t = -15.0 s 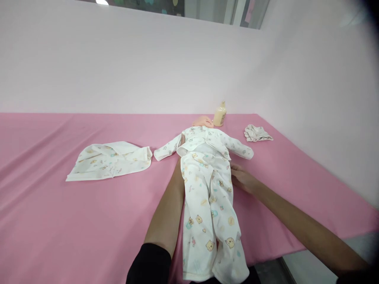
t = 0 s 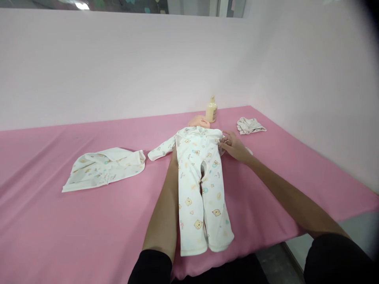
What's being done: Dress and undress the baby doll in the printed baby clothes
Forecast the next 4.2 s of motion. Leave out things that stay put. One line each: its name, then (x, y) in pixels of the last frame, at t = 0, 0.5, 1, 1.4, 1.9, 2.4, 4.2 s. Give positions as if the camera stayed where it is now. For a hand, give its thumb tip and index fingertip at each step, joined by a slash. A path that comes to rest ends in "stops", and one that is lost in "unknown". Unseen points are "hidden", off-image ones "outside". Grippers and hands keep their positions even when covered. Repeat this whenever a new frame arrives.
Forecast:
white bear-print baby pants: (202, 189) (204, 186) (214, 191) (214, 191) (214, 191) (214, 191) (211, 202)
white printed long-sleeve baby shirt: hidden (199, 132) (205, 133) (202, 137) (203, 145) stops
right hand: (219, 144)/(221, 134) (216, 140)/(222, 142) (223, 131)/(227, 135) (213, 140)/(217, 143) (215, 168)/(217, 174) (210, 169)/(209, 172) (217, 158)/(216, 154)

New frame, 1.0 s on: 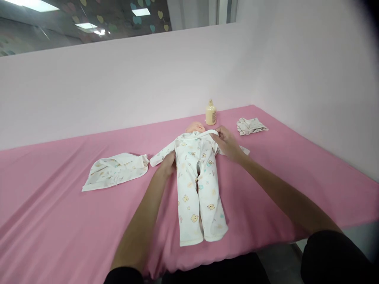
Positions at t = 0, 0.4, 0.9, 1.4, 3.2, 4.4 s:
white bear-print baby pants: (199, 188) (199, 188) (199, 188) (199, 188) (200, 202) (202, 201)
white printed long-sleeve baby shirt: (196, 136) (193, 141) (194, 148) stops
left hand: (179, 146)/(183, 151) (174, 145)/(172, 152) (181, 172)/(180, 178) (192, 171)/(192, 174) (184, 165)/(185, 167) (172, 164)/(187, 160)
right hand: (212, 134)/(217, 138) (201, 143)/(206, 146) (206, 169)/(208, 175) (202, 170)/(201, 173) (211, 160)/(211, 156) (208, 159)/(206, 157)

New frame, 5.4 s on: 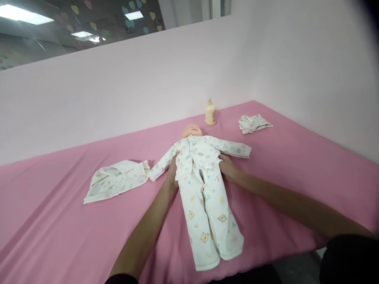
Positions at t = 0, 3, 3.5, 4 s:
baby doll: (197, 153) hidden hidden (191, 159)
white bear-print baby pants: (207, 211) (197, 217) stops
white printed long-sleeve baby shirt: (197, 151) (181, 158) (182, 159) (190, 156)
right hand: (211, 161)/(207, 155) (162, 189)/(166, 191) (170, 190)/(175, 192) (211, 155)/(212, 151)

